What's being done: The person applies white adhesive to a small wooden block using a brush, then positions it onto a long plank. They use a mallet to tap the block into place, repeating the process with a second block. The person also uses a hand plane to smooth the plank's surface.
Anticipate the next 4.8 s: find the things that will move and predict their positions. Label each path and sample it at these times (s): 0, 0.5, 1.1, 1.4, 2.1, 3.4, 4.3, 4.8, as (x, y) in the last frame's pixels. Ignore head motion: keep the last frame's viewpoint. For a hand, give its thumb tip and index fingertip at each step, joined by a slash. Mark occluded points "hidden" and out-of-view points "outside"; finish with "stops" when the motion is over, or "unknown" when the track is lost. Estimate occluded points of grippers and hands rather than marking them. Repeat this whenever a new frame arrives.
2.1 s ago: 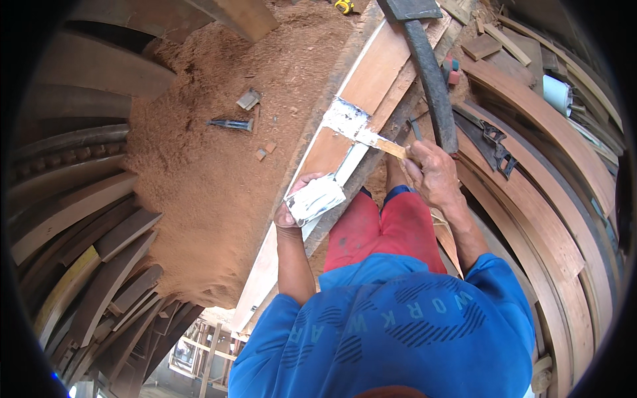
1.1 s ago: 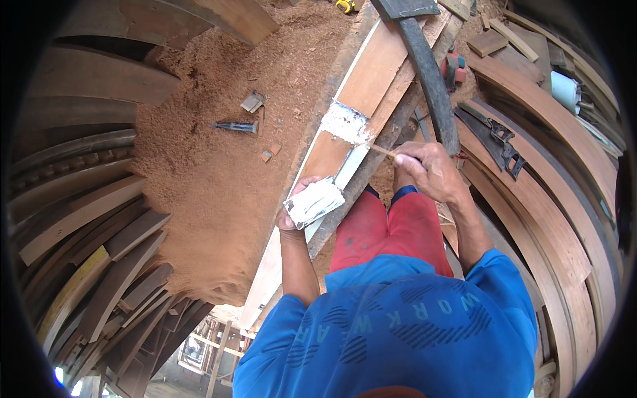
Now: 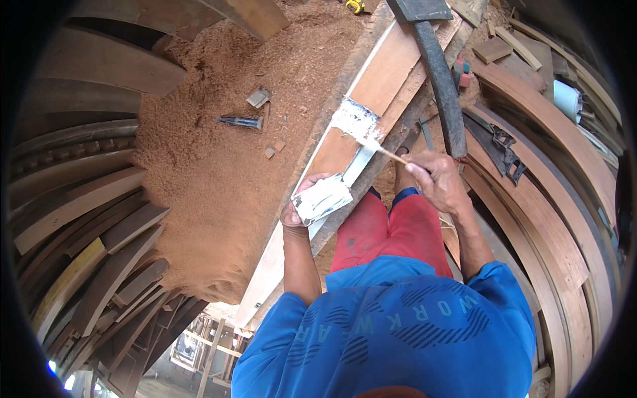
wooden glue spreader stick: (383, 151) (386, 124) (364, 109) (379, 131) (387, 148) (422, 259) (436, 259) (480, 286)
small gray wooden block with glue: (322, 199) (324, 198) (329, 199) (332, 201) (335, 205) (410, 237) (427, 240) (450, 240)
left hand: (296, 217)/(326, 174) (297, 216)/(329, 172) (303, 215)/(338, 172) (304, 215)/(344, 174) (307, 218)/(348, 179) (402, 248)/(418, 225) (417, 252)/(435, 225) (434, 253)/(460, 224)
right hand: (409, 165)/(405, 158) (411, 149)/(411, 144) (385, 132)/(390, 125) (401, 147)/(408, 143) (407, 171)/(410, 167) (415, 258)/(413, 261) (425, 252)/(428, 251) (462, 256)/(471, 246)

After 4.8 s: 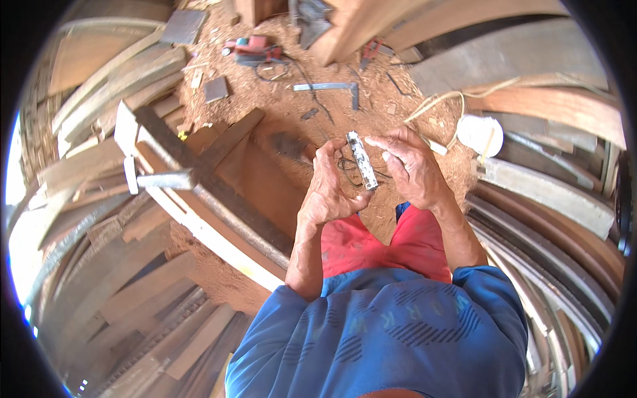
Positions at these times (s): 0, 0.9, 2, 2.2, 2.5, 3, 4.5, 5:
small gray wooden block with glue: (362, 161) (209, 235) (203, 219) (205, 218) (204, 216) (207, 212) stops
left hand: (368, 191)/(340, 140) (231, 249)/(199, 226) (214, 218)/(187, 232) (215, 219)/(187, 233) (214, 217)/(187, 229) (204, 227)/(205, 222) (211, 220)/(211, 217) (208, 221)/(207, 214)
right hand: (391, 156)/(372, 139) (221, 231)/(203, 233) (206, 210)/(205, 194) (210, 207)/(210, 189) (208, 205)/(207, 190) (207, 201)/(208, 185) (165, 195)/(154, 175) (170, 186)/(167, 168)

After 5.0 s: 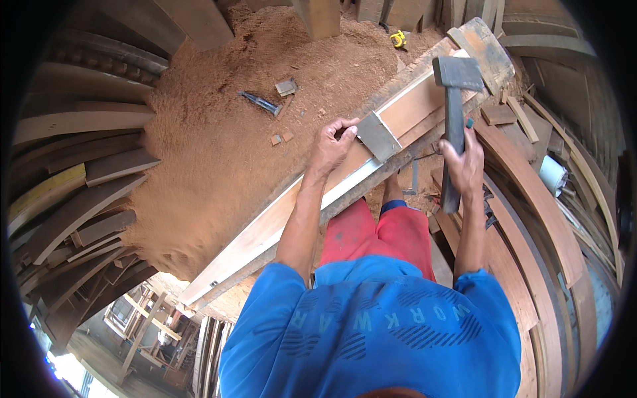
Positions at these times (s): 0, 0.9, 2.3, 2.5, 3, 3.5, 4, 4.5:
small gray wooden block with glue: (378, 137) (376, 129) (381, 131) (381, 132) (372, 134) (365, 133) (357, 134) (347, 119)
dark long-handled mallet: (455, 119) (404, 157) (392, 160) (394, 163) (397, 177) (393, 167) (466, 175) (477, 177)
long notched wooden plank: (342, 171) (342, 171) (342, 171) (342, 171) (342, 171) (342, 171) (340, 167) (330, 165)
left hand: (356, 128)/(359, 122) (359, 127)/(362, 121) (335, 113)/(350, 109) (341, 113)/(353, 110) (354, 121)/(357, 119) (353, 120)/(353, 114) (341, 188)/(320, 145) (324, 188)/(312, 127)
right hand: (445, 141)/(456, 134) (411, 185)/(417, 173) (400, 184)/(409, 174) (398, 189)/(406, 183) (399, 204)/(409, 182) (399, 193)/(405, 177) (457, 184)/(452, 187) (466, 188)/(461, 188)

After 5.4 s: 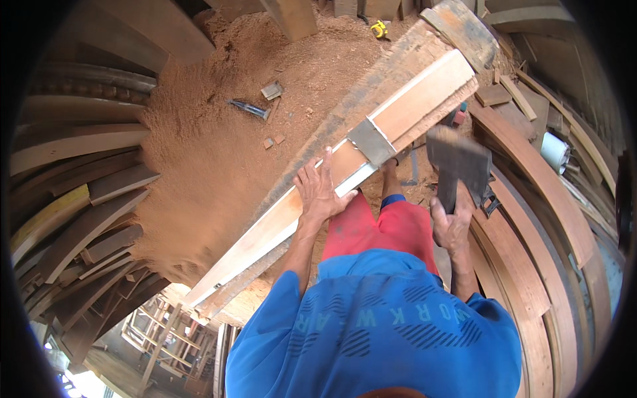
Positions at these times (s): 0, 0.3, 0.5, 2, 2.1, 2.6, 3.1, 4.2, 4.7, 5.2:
dark long-handled mallet: (451, 184) (401, 174) (410, 178) (405, 184) (401, 172) (424, 162) (395, 164) (420, 168) (398, 227) (378, 214)
left hand: (348, 190)/(325, 147) (342, 143)/(348, 114) (348, 142)/(359, 124) (352, 135)/(355, 118) (352, 138)/(352, 119) (357, 129)/(363, 122) (355, 129)/(361, 121) (367, 138)/(354, 114) (367, 142)/(362, 119) (366, 138)/(362, 119)
right hand: (436, 199)/(443, 182) (397, 190)/(400, 189) (396, 186)/(402, 185) (390, 185)/(401, 180) (396, 180)/(407, 177) (415, 172)/(421, 161) (400, 176)/(407, 168) (414, 170)/(414, 167) (416, 204)/(405, 208) (385, 198)/(375, 200)

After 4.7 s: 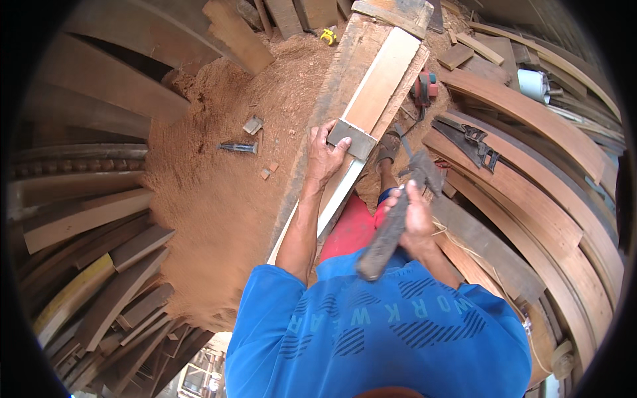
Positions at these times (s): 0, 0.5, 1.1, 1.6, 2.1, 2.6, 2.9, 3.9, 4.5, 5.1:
small gray wooden block with glue: (352, 139) (352, 138) (351, 138) (350, 135) (345, 133) (338, 131) stops
dark long-handled mallet: (401, 209) (379, 203) (366, 195) (366, 193) (363, 192) (375, 167) (367, 152) (390, 183) (376, 185) (373, 154)
left hand: (348, 142)/(336, 122) (346, 139)/(336, 122) (334, 132)/(334, 119) (335, 129)/(334, 117) (330, 130)/(328, 115) (320, 131)/(324, 115) (322, 131)/(328, 118) (336, 133)/(327, 119) (335, 133)/(330, 117) (323, 130)/(328, 118)
right hand: (411, 181)/(402, 189) (379, 185)/(372, 191) (368, 183)/(363, 188) (362, 184)/(358, 187) (358, 185)/(354, 187) (369, 182)/(378, 162) (370, 171)/(374, 155) (382, 174)/(380, 179) (365, 188)/(365, 185) (368, 169)/(375, 157)

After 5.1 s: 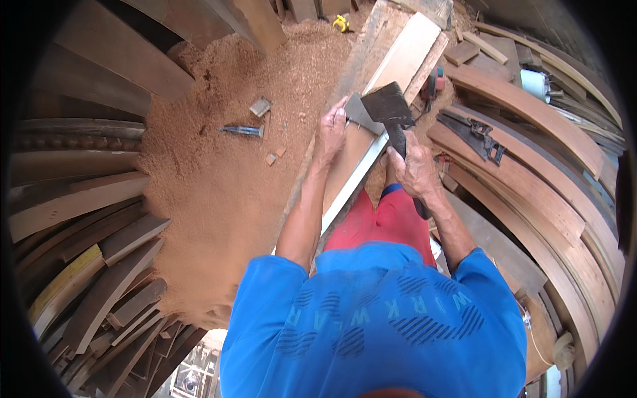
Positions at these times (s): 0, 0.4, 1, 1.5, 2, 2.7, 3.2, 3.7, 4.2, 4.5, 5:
small gray wooden block with glue: (360, 113) (356, 113) (363, 115) (366, 114) (367, 112) (368, 112) (372, 112) (374, 111) stops
dark long-handled mallet: (396, 136) (387, 134) (406, 137) (410, 109) (363, 55) (350, 55) (350, 58) (351, 55) (362, 60) (360, 60) (371, 67)
long notched wooden plank: (347, 159) (347, 159) (347, 159) (341, 170) (340, 178) stops
left hand: (342, 112)/(346, 100) (342, 112)/(343, 99) (360, 122)/(346, 108) (365, 133)/(327, 121) (358, 120)/(344, 123) (392, 140)/(359, 127) (388, 138)/(364, 122) (390, 139)/(366, 122) (393, 139)/(368, 122) stops
right hand: (391, 151)/(398, 139) (387, 150)/(393, 138) (413, 154)/(419, 142) (421, 134)/(422, 121) (371, 69)/(372, 52) (357, 63)/(337, 45) (356, 65)/(339, 52) (356, 63)/(343, 50) (375, 74)/(354, 61) (367, 70)/(349, 57) (372, 73)/(359, 62)

